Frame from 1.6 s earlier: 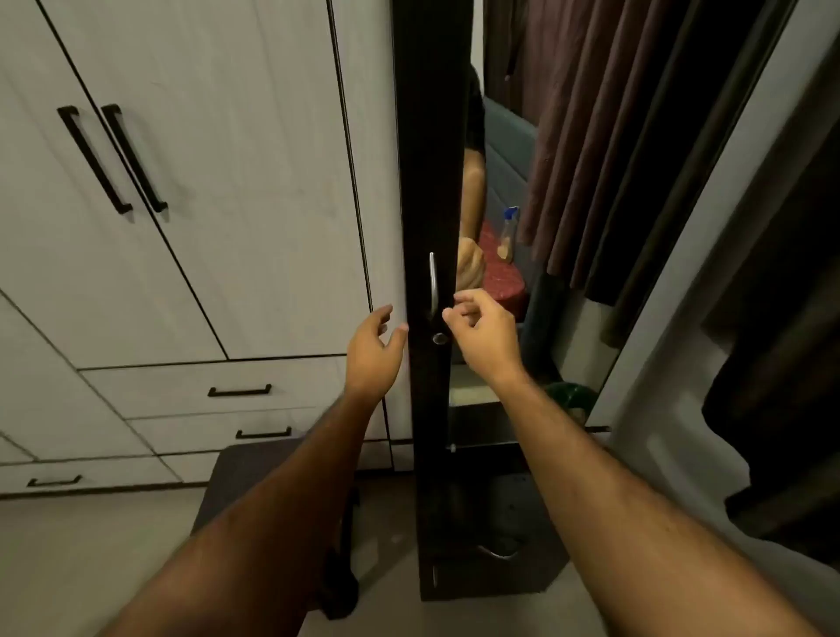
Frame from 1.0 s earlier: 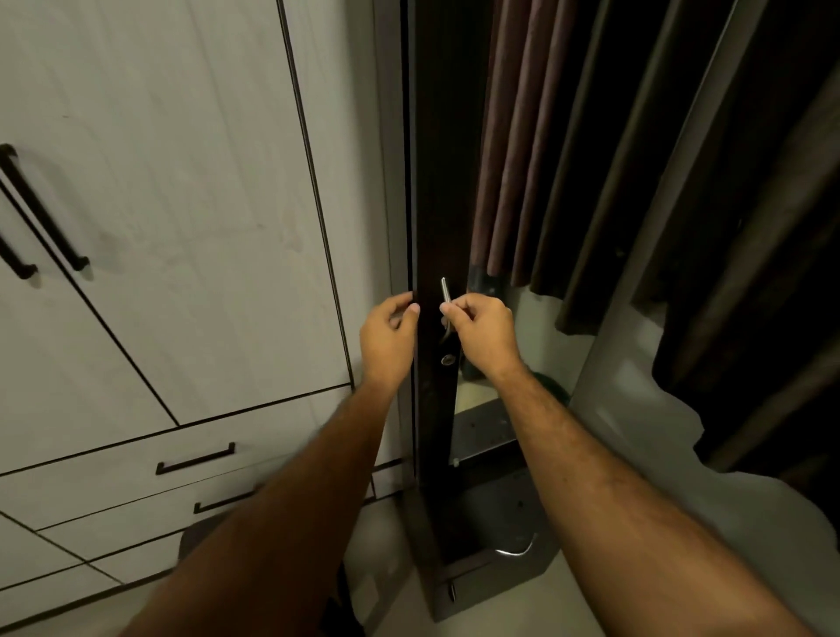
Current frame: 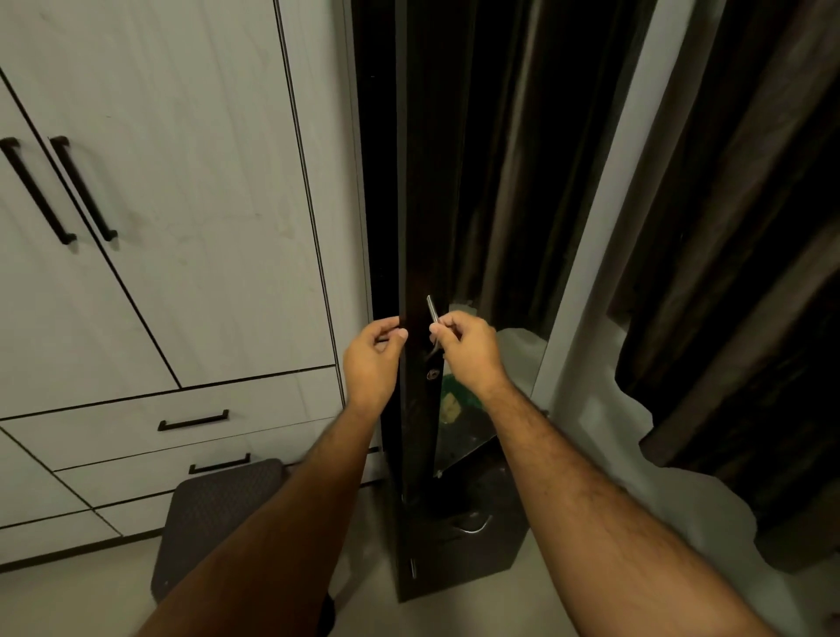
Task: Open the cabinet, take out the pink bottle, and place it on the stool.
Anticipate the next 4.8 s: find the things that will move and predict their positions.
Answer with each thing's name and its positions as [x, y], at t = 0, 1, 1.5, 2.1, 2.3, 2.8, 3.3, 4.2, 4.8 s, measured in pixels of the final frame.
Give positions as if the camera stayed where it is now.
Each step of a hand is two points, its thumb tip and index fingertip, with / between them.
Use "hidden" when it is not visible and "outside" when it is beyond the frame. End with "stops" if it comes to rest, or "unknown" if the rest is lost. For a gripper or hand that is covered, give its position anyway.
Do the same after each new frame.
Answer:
dark mirrored cabinet door: [499, 223] [586, 297] [689, 288] [760, 259] [783, 253] outside stops
left hand: [401, 331]/[396, 317] [535, 406]/[538, 393] [634, 432]/[647, 406] [703, 430]/[717, 389] [710, 419]/[720, 379] [632, 380]/[624, 335] [483, 254]/[477, 202] [474, 26]/outside [469, 7]/outside
right hand: [433, 324]/[432, 337] [573, 385]/[566, 394] [675, 398]/[663, 399] [778, 403]/[751, 405] [790, 400]/[761, 409] [740, 368]/[736, 384] [547, 247]/[564, 225] [529, 24]/outside [496, 29]/outside

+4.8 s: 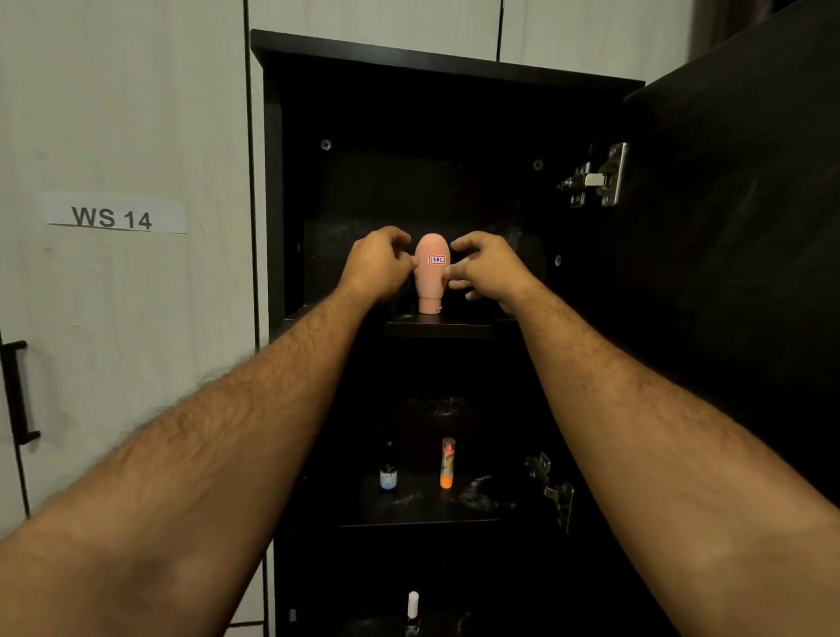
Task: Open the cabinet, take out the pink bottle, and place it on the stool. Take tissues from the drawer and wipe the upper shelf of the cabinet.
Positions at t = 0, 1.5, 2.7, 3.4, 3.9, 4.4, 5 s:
pink bottle: [432, 272] [358, 346] outside outside outside stops
left hand: [412, 255]/[404, 233] [333, 344]/[341, 312] outside outside outside outside outside
right hand: [443, 273]/[451, 245] [359, 356]/[368, 341] outside outside outside outside outside

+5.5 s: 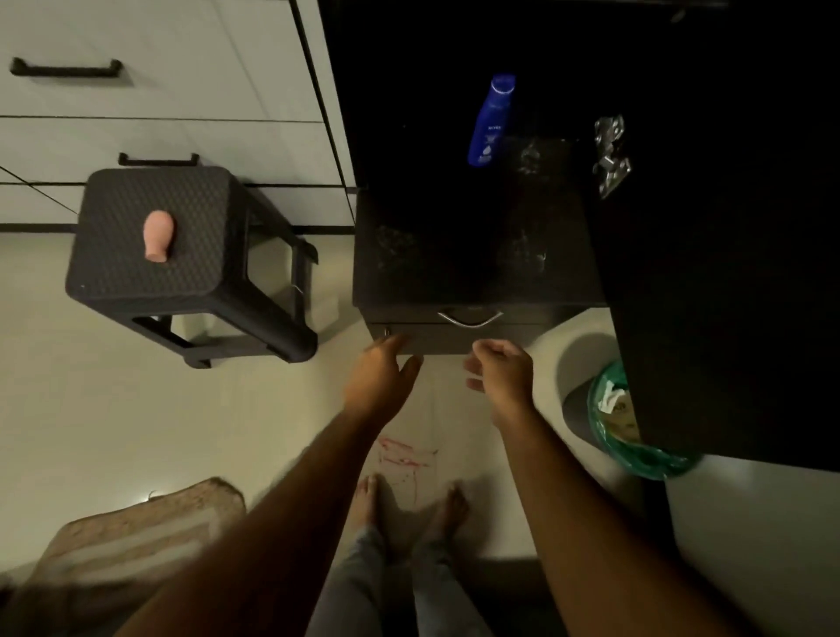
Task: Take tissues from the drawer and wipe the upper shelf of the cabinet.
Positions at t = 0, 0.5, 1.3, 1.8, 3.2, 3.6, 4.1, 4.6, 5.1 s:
dark drawer with silver handle: [470, 317] [468, 314] [474, 331] [477, 364] [478, 399] [478, 399] [483, 402] [481, 377] [482, 321]
white tissue: hidden hidden hidden hidden [480, 340] [514, 341] [539, 475] [523, 443] [508, 359]
left hand: [420, 353]/[412, 329] [456, 358]/[461, 316] [446, 345]/[440, 325] [444, 408]/[446, 397] [451, 394]/[448, 349] [458, 394]/[450, 346] [476, 448]/[458, 434] [463, 428]/[453, 425] [465, 354]/[458, 337]
right hand: [478, 346]/[476, 344] [489, 316]/[486, 319] [499, 332]/[503, 328] [501, 401]/[505, 398] [493, 345]/[496, 346] [537, 314]/[545, 322] [535, 421]/[540, 431] [540, 414]/[529, 425] [521, 336]/[516, 338]

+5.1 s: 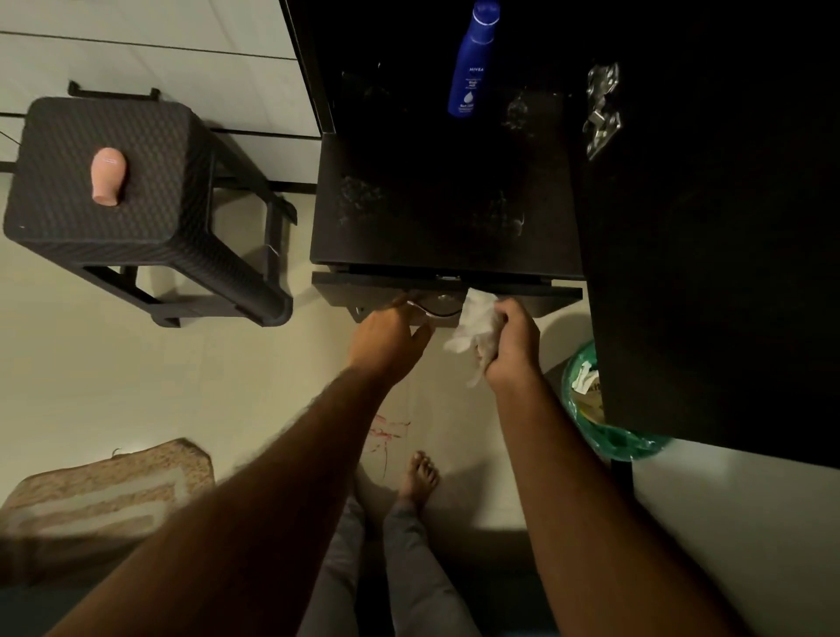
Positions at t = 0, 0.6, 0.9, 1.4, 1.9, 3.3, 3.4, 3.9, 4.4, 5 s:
dark drawer with silver handle: [446, 285] [458, 303] [458, 303] [458, 303] hidden hidden hidden hidden hidden hidden
white tissue: [475, 328] [493, 289] [634, 95] hidden hidden hidden hidden hidden hidden hidden
left hand: [429, 321]/[424, 303] [449, 233]/[457, 275] [580, 57]/[573, 76] unknown
right hand: [490, 305]/[486, 308] [509, 259]/[501, 243] [659, 30]/outside unknown

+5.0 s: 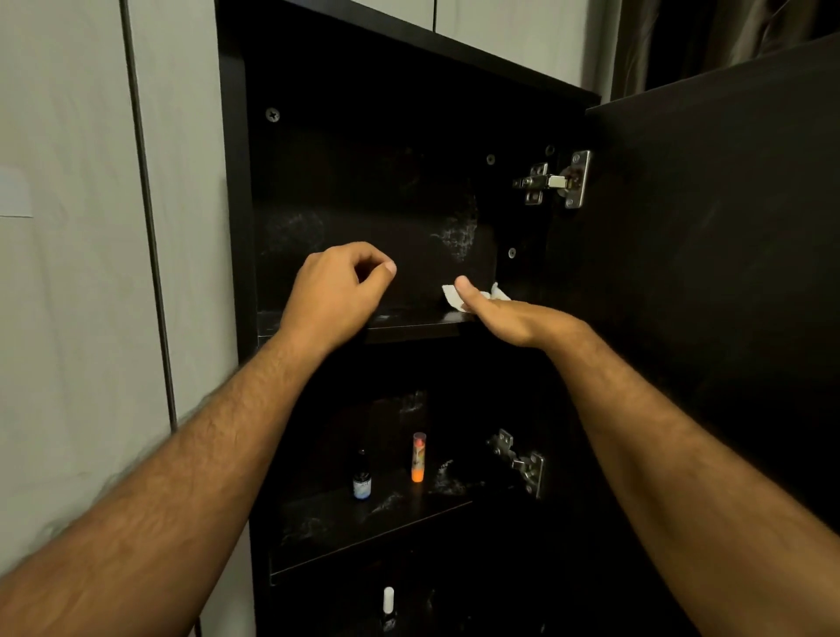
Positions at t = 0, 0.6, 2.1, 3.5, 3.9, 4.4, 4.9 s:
white tissue: [462, 298] [399, 300] [303, 313] [286, 301] [323, 338] [319, 361] [308, 361]
left hand: [392, 258]/[394, 259] [337, 244]/[337, 221] [244, 268]/[198, 198] [236, 293]/[181, 226] [236, 291]/[182, 227] [229, 293]/[173, 230] [237, 294]/[188, 227]
right hand: [460, 275]/[458, 291] [382, 279]/[387, 295] [297, 287]/[304, 310] [233, 273]/[244, 298] [283, 275]/[303, 312] [303, 341]/[278, 323] [290, 342]/[280, 320]

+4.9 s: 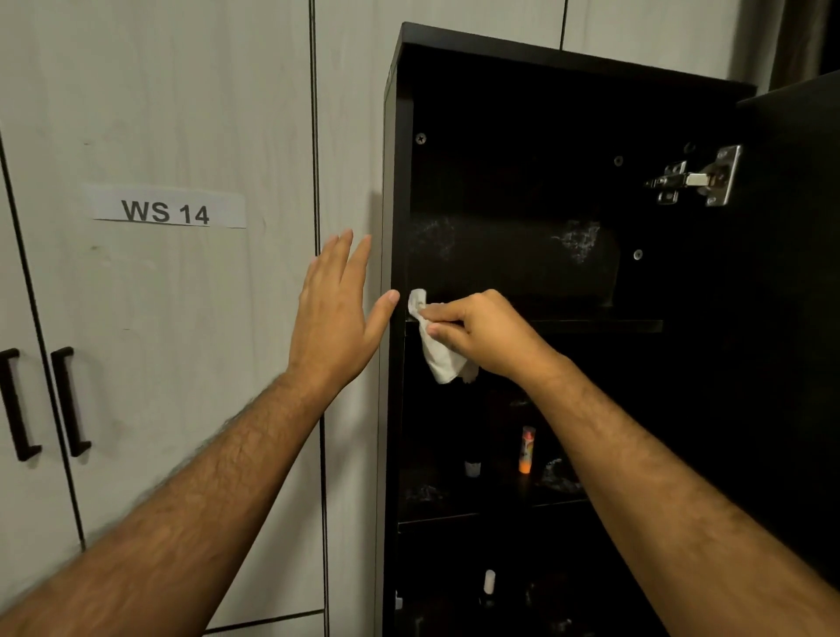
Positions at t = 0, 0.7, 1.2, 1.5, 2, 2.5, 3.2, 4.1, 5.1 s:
white tissue: [441, 345] [559, 346] [638, 343] [636, 330] [619, 259] [611, 153] [617, 221] [627, 279] [631, 239]
left hand: [392, 286]/[360, 232] [504, 292]/[491, 230] [541, 280]/[525, 220] [545, 274]/[528, 217] [539, 248]/[515, 192] [537, 263]/[515, 210] [534, 269]/[510, 221] [535, 273]/[513, 229] [536, 274]/[516, 232]
right hand: [428, 328]/[419, 309] [544, 334]/[527, 315] [624, 323]/[591, 313] [636, 325]/[616, 319] [637, 232]/[614, 224] [611, 187]/[613, 137] [605, 255]/[622, 203] [633, 300]/[626, 279] [635, 235]/[628, 234]

